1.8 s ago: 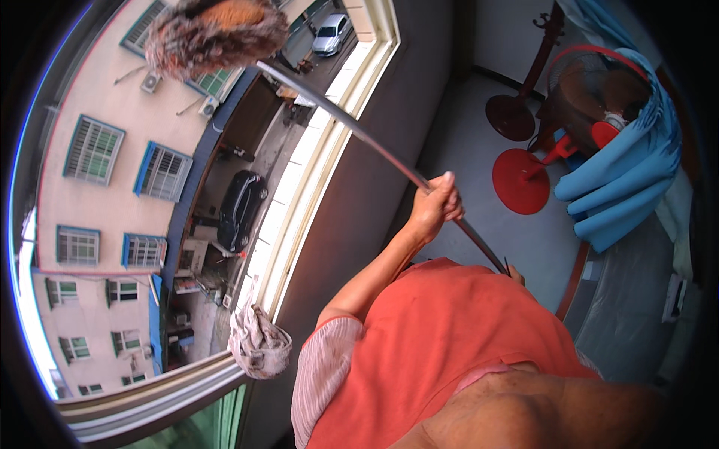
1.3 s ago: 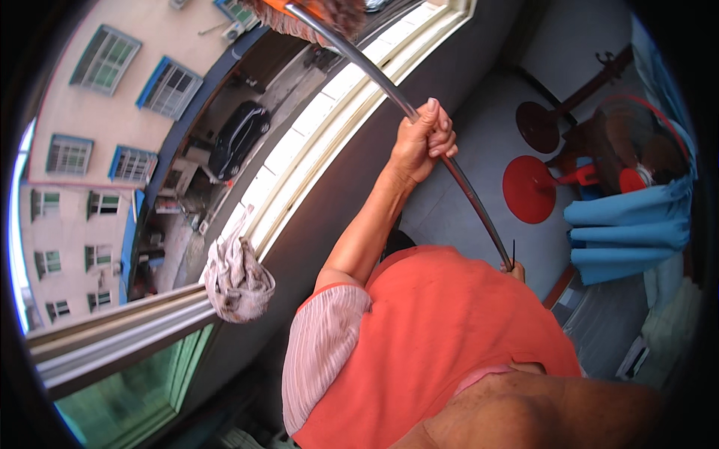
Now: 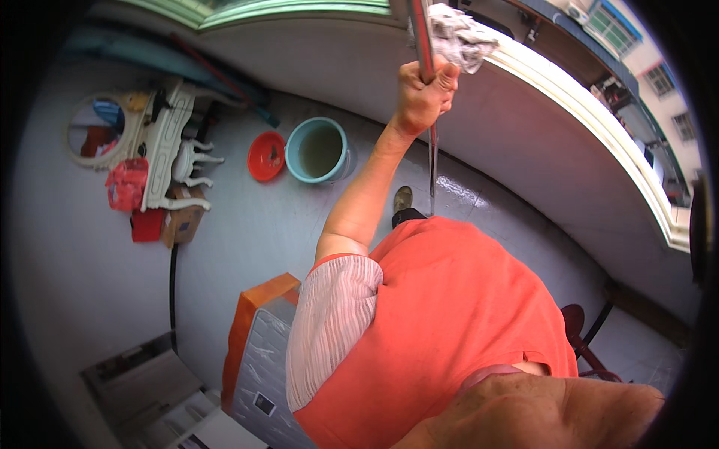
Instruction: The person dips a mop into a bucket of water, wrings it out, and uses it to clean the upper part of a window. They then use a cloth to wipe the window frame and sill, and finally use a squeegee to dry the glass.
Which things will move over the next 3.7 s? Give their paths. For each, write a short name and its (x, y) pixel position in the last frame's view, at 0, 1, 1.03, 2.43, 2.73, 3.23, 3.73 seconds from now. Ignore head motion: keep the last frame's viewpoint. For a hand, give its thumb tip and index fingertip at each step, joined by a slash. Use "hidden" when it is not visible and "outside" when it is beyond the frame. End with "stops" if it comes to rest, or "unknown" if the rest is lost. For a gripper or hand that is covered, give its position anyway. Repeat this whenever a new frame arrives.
orange mop with metal handle: (427, 73) (336, 139) (336, 137) outside outside stops
thin black brush: hidden hidden hidden (431, 146) (477, 141) (640, 374) hidden
left hand: (455, 64)/(451, 88) (345, 135)/(355, 141) (347, 136)/(356, 143) (311, 98)/(332, 104) (315, 82)/(337, 84) (411, 82)/(423, 85) (430, 117)/(436, 119)
right hand: (492, 251)/(495, 246) (522, 201)/(534, 214) (515, 198)/(528, 211) (391, 114)/(382, 108) (414, 95)/(412, 91) unknown

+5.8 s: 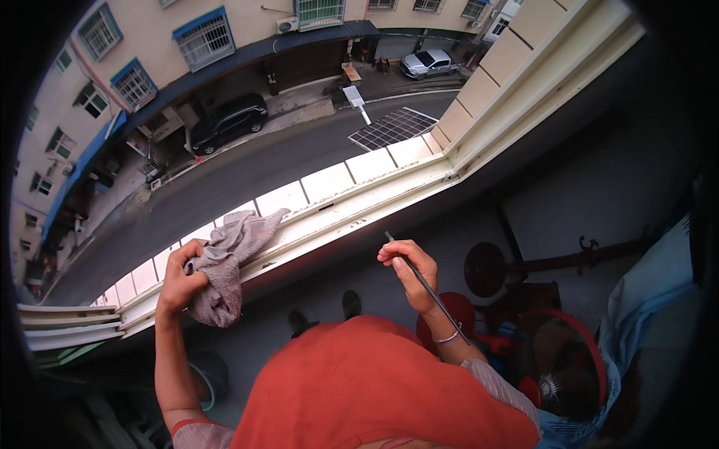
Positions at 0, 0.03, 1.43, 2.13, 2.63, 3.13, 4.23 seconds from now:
grey cleaning cloth: (228, 264) (227, 261) (413, 197) (154, 311) (169, 300) (149, 289) (144, 330)
thin black brush: (427, 287) (429, 287) (438, 333) (396, 305) (383, 297) (372, 290) (131, 291)
left hand: (206, 274)/(206, 258) (203, 268)/(204, 253) (420, 173)/(416, 171) (153, 305)/(147, 301) (178, 281)/(172, 283) (144, 262)/(162, 269) (169, 326)/(140, 328)
right hand: (398, 259)/(387, 250) (399, 260)/(388, 251) (422, 303)/(416, 297) (363, 279)/(354, 277) (351, 283)/(343, 283) (335, 280)/(328, 280) (123, 305)/(126, 306)

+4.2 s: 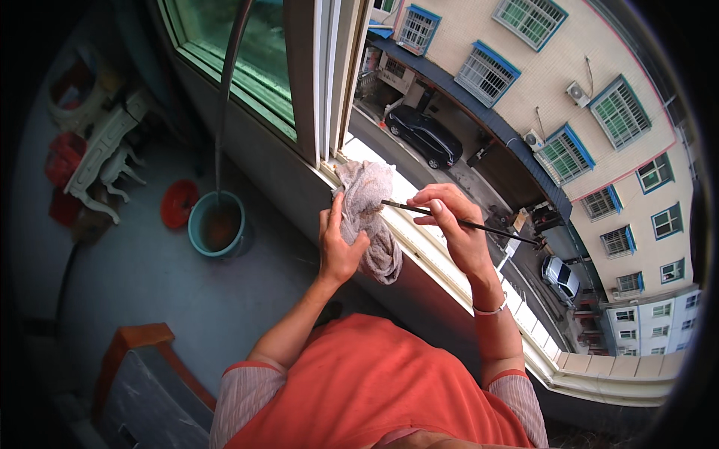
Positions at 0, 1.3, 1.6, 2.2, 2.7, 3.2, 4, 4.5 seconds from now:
grey cleaning cloth: (368, 216) (353, 211) (351, 212) (364, 227) (340, 201) (343, 204) (353, 227) (316, 210)
thin black brush: (461, 222) hidden hidden hidden (394, 243) (369, 202) (375, 191) (397, 221)
left hand: (362, 233)/(340, 193) (345, 214)/(329, 185) (345, 222)/(331, 193) (362, 242)/(357, 206) (340, 223)/(331, 187) (340, 192)/(331, 163) (337, 235)/(342, 213) (289, 197)/(288, 172)
right hand: (428, 205)/(420, 203) (363, 183)/(381, 190) (372, 181)/(379, 186) (383, 206)/(386, 207) (351, 182)/(353, 191) (342, 159)/(342, 173) (380, 195)/(386, 200) (390, 216)/(388, 225)

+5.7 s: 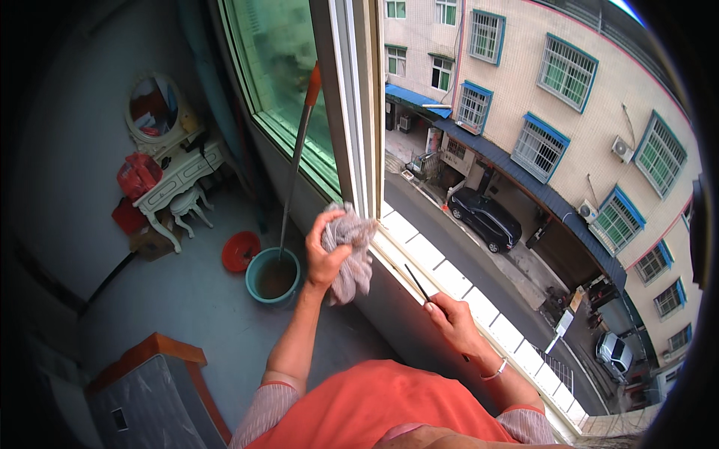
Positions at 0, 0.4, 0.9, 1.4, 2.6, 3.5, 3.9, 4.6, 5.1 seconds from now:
grey cleaning cloth: (349, 253) (349, 125) (349, 93) (353, 154) (368, 214) (479, 349) (514, 400) (413, 272) (542, 422)
thin black brush: (434, 308) (428, 290) (392, 76) hidden (432, 257) (513, 381) (549, 424) (553, 430) outside
left hand: (346, 246)/(344, 217) (384, 125)/(318, 49) (351, 69)/outside (369, 147)/(371, 102) (360, 189)/(364, 178) (486, 359)/(496, 329) (492, 413)/(512, 401) (409, 261)/(419, 247) (534, 443)/(567, 431)
right hand: (429, 306)/(432, 310) (425, 292)/(422, 294) (397, 87)/(403, 100) (381, 153)/(387, 154) (432, 261)/(428, 272) (534, 362)/(518, 366) (565, 420)/(552, 415) (559, 427)/(548, 426) outside

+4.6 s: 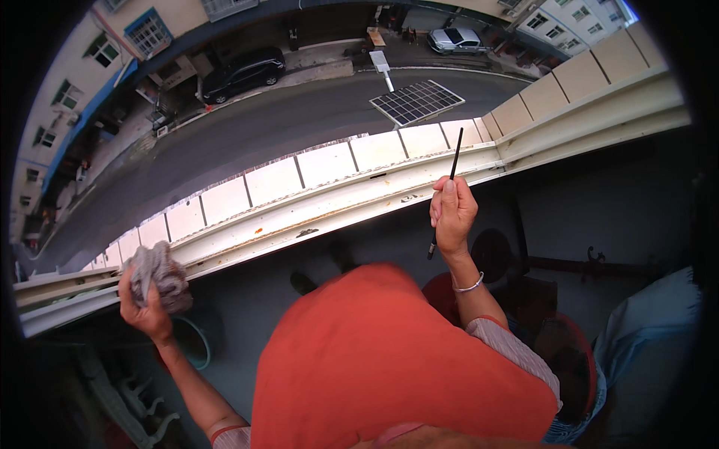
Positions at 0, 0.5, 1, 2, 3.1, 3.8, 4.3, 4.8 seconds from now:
grey cleaning cloth: (157, 278) (426, 189) (452, 177) (263, 329) (263, 361) (230, 324) (246, 349) (207, 330)
thin black brush: (448, 189) (479, 248) (473, 259) (269, 216) (247, 355) (218, 310) (234, 337) (202, 321)
left hand: (146, 281)/(134, 266) (447, 212)/(471, 165) (437, 208)/(467, 183) (245, 330)/(238, 328) (242, 373)/(241, 358) (204, 318)/(197, 303) (224, 345)/(216, 334) (191, 329)/(181, 314)
right hand: (450, 181)/(437, 190) (486, 233)/(473, 237) (487, 239)/(475, 242) (273, 227)/(274, 230) unknown

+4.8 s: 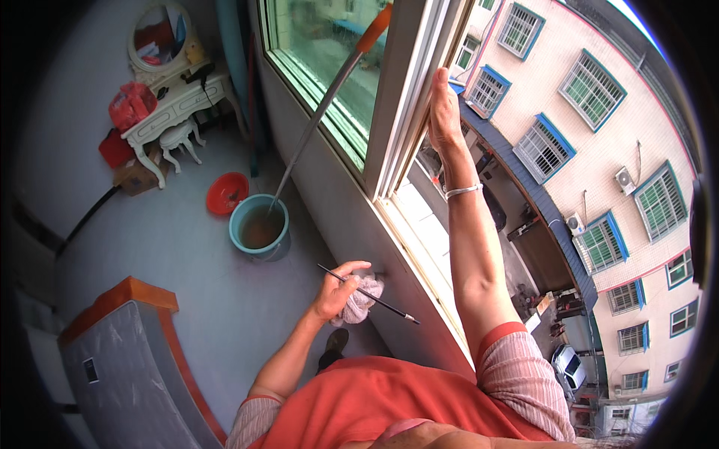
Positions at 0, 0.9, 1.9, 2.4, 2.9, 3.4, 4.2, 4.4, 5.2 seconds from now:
orange mop with metal handle: (307, 132) (307, 132) (307, 132) (307, 132) (307, 132) (236, 137) (221, 185) (224, 186) (218, 196)
grey cleaning cloth: (359, 299) (375, 336) (388, 354) (362, 326) (316, 191) (274, 211) (258, 245) (259, 242) (256, 250)
thin black brush: (368, 294) (388, 328) (400, 349) (377, 317) (328, 169) (269, 168) (254, 209) (258, 208) (253, 216)
outer sliding window pane: (348, 67) (526, 228) (593, 221) stops
inner sliding window pane: (328, 62) (328, 62) (328, 62) (328, 62) (328, 62) (349, 51) (459, 97) (536, 206) (553, 232)
left hand: (357, 281)/(367, 267) (379, 313)/(392, 303) (398, 337)/(410, 332) (372, 304)/(381, 297) (321, 153)/(300, 129) (251, 152)/(248, 154) (243, 198)/(237, 199) (242, 197)/(237, 197) (239, 204)/(236, 203)
right hand: (443, 69)/(428, 91) (618, 397)/(601, 351) (614, 438)/(616, 435) outside (591, 391)/(593, 389) (387, 145)/(387, 139) (476, 273)/(484, 273) (535, 372)/(539, 380) (594, 433)/(592, 439)

